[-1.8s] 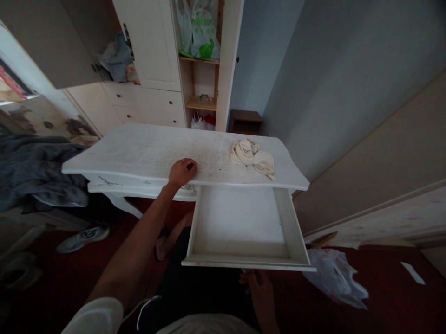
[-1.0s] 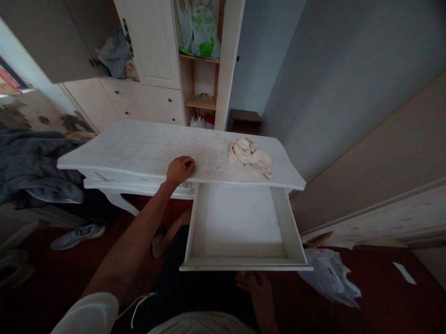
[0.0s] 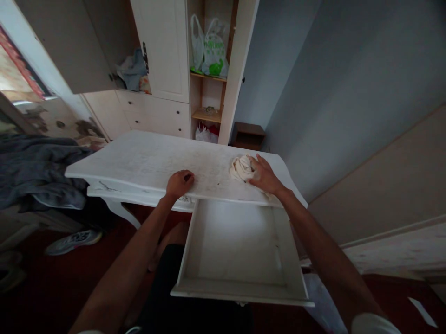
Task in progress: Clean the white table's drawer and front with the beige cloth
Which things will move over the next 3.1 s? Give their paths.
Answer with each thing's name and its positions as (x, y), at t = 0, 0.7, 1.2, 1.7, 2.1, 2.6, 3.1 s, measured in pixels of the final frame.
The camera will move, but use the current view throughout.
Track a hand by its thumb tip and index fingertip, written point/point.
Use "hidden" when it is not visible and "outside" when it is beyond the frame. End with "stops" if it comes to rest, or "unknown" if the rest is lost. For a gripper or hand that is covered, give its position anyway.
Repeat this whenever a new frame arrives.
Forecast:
beige cloth: (245, 169) (245, 172) (249, 233) (251, 222) (231, 217) (203, 221) (211, 236)
right hand: (248, 180)/(249, 158) (246, 178)/(248, 166) (252, 231)/(254, 217) (264, 204)/(264, 199) (246, 203)/(251, 201) (203, 207)/(203, 200) (205, 243)/(198, 229)

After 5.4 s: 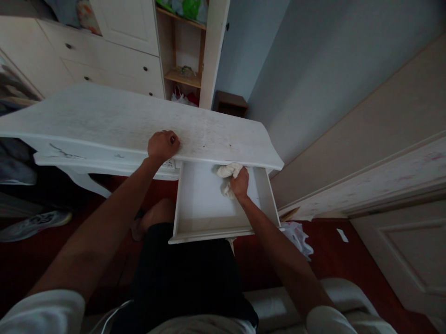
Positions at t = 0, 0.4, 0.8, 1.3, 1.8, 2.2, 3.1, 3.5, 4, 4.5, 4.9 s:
beige cloth: hidden (200, 178) (236, 176) (249, 196) (242, 216) (195, 217) (191, 197) (193, 211) (242, 185) (241, 187) (204, 188)

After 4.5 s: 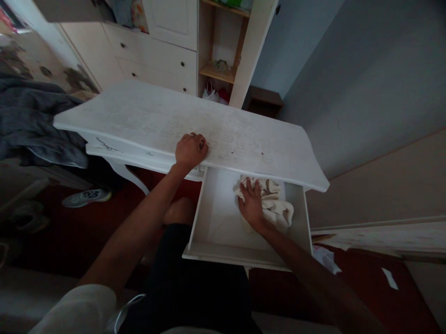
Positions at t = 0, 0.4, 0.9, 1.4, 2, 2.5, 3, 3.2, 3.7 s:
beige cloth: (268, 202) (226, 197) (252, 200) (253, 219) (233, 236) (276, 209) (268, 233) (247, 226) (253, 217)
right hand: (240, 196)/(239, 182) (211, 208)/(203, 197) (253, 203)/(252, 191) (257, 237)/(248, 225) (234, 247)/(218, 240) (274, 203)/(282, 188) (266, 223)/(266, 221) (245, 226)/(242, 215) (266, 219)/(262, 201)

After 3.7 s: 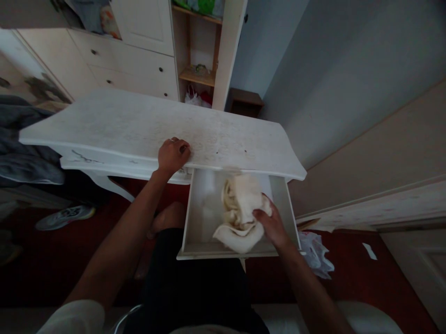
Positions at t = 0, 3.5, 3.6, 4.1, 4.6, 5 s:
beige cloth: (241, 212) (298, 201) (295, 202) (293, 215) (295, 237) (294, 189)
white table drawer: (239, 215) (230, 217) (229, 217) (233, 218) (235, 218) (239, 216)
left hand: (187, 149)/(189, 148) (202, 255)/(198, 248) (210, 257)/(213, 255) (250, 254)/(244, 253) (251, 255)/(243, 253) (255, 251)/(249, 254)
right hand: (252, 211)/(249, 196) (301, 195)/(300, 186) (298, 194)/(297, 185) (293, 211)/(292, 201) (296, 228)/(294, 217) (296, 191)/(294, 184)

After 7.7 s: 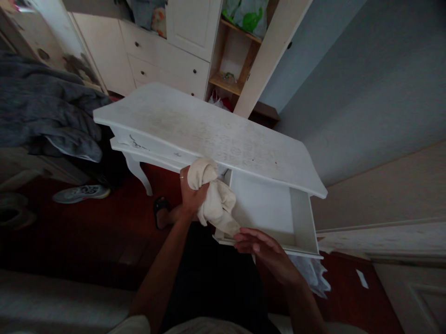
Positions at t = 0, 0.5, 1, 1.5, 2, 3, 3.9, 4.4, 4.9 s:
beige cloth: (213, 194) (201, 185) (215, 202) (204, 236) (221, 190) (247, 244) (280, 225) (246, 221) (215, 218)
left hand: (205, 180)/(193, 167) (217, 180)/(208, 165) (221, 204)/(216, 197) (212, 227)/(209, 214) (229, 189)/(221, 178) (279, 261)/(274, 246) (301, 221)/(292, 208) unknown
right hand: (253, 245)/(241, 230) (274, 249)/(267, 263) (274, 247)/(256, 253) (274, 248)/(256, 254) (275, 247)/(256, 256) (264, 252)/(258, 253) unknown

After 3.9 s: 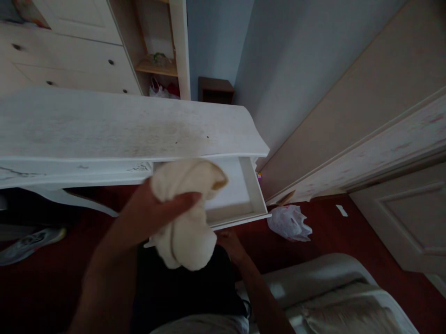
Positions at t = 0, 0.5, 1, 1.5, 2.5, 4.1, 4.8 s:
beige cloth: (187, 210) (154, 219) (125, 228) (98, 236) (132, 224) (198, 211) (239, 168)
white table drawer: (206, 196) (208, 197) (208, 195) (202, 191) (200, 167) (203, 163) (203, 163)

